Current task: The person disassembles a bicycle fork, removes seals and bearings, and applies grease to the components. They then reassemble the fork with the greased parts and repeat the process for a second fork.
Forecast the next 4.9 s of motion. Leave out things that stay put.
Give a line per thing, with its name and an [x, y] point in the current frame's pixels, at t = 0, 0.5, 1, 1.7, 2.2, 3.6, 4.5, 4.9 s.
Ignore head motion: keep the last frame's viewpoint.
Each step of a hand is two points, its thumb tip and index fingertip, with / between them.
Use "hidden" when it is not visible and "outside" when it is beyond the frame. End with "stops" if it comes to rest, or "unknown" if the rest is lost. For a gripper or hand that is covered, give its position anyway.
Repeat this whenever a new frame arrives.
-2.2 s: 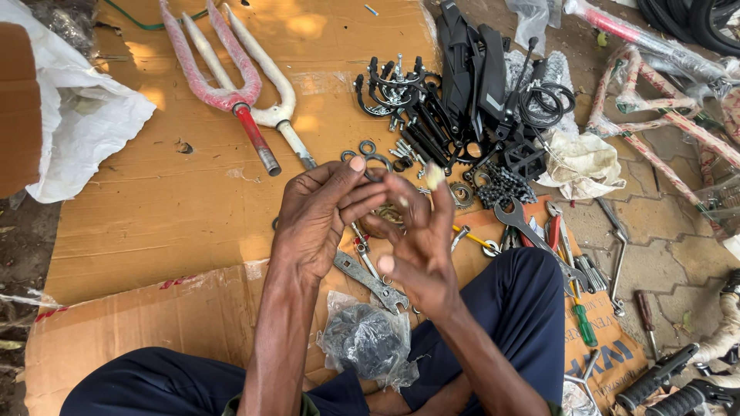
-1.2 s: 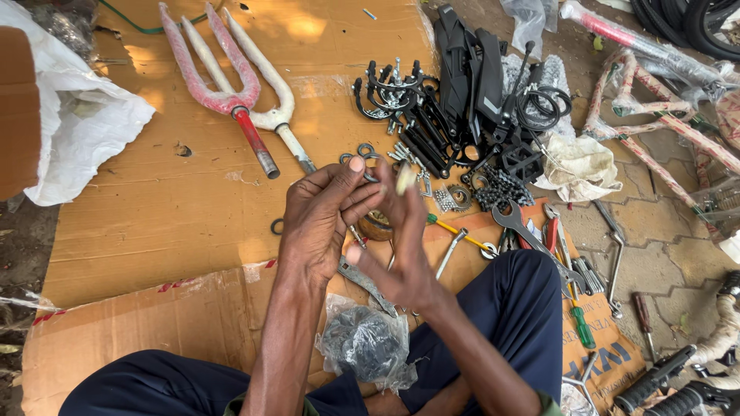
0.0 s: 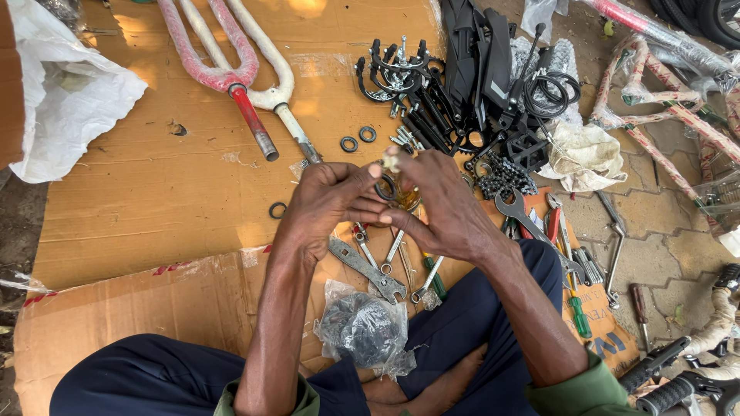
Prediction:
dark metal bearing ring: [386, 187] [346, 145] [327, 142] stops
dark metal bearing ring: hidden [317, 211] [341, 195] [392, 161] [386, 164] [386, 162] [393, 165] [397, 168]
left hand: [377, 165]/[378, 189] [306, 174]/[304, 184] [315, 209]/[319, 204] [381, 163]/[388, 164] [364, 149]/[380, 164] [365, 154]/[379, 156] [367, 153]/[381, 166] [371, 155]/[385, 167]
right hand: [385, 221]/[395, 152] [365, 166]/[358, 95] [333, 138]/[333, 74] [463, 207]/[472, 115] [398, 255]/[461, 166] [376, 258]/[449, 170] [394, 197]/[426, 142] [445, 182]/[471, 124]

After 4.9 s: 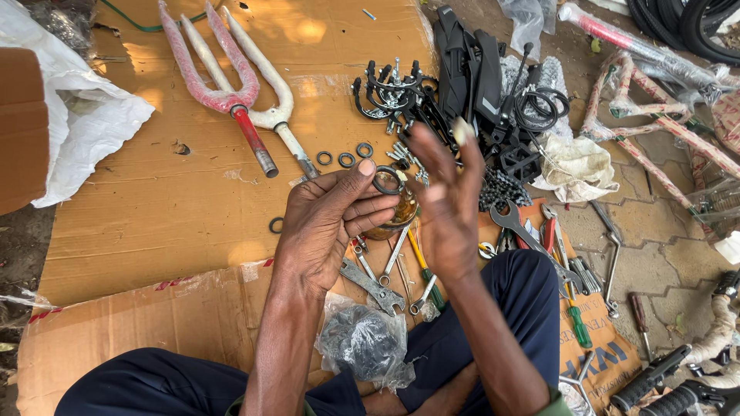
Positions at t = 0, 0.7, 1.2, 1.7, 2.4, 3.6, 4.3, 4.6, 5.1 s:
dark metal bearing ring: [387, 180] [386, 183] [380, 179] [386, 178] [375, 172] [340, 145] stops
dark metal bearing ring: hidden hidden hidden hidden hidden hidden [350, 165] [402, 185] [395, 185]
left hand: [362, 168]/[375, 179] [364, 171]/[378, 175] [358, 167]/[372, 171] [364, 172]/[377, 178] [353, 166]/[362, 169] [334, 217]/[333, 204] [350, 170]/[351, 173] [381, 176]/[392, 183] [369, 173]/[382, 182]
right hand: [431, 192]/[453, 138] [385, 235]/[439, 152] [375, 241]/[426, 150] [381, 224]/[430, 143] [362, 261]/[404, 194] [370, 132]/[385, 90] [476, 202]/[445, 145] [410, 249]/[467, 151] [406, 211]/[424, 161]

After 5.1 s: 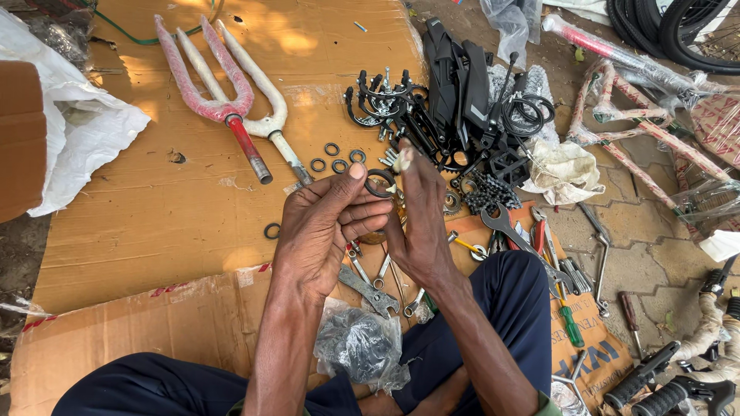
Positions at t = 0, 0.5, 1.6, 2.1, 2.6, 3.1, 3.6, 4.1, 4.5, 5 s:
dark metal bearing ring: [379, 183] [380, 183] [371, 177] [373, 182] [369, 177] [372, 179] [365, 178] [360, 190] [342, 171] [321, 183]
left hand: [354, 171]/[368, 181] [357, 172]/[372, 183] [348, 169]/[360, 176] [352, 176]/[362, 181] [346, 172]/[358, 174] [354, 174]/[363, 179] [344, 172]/[355, 178] [350, 182]/[358, 192] [268, 213]/[264, 218] [282, 237]/[273, 223]
right hand: [393, 209]/[407, 159] [443, 198]/[421, 134] [367, 236]/[416, 144] [372, 211]/[421, 133] [365, 234]/[419, 148] [371, 204]/[421, 129] [364, 232]/[423, 153] [356, 208]/[390, 136] [340, 177]/[329, 120] [335, 153]/[333, 99]

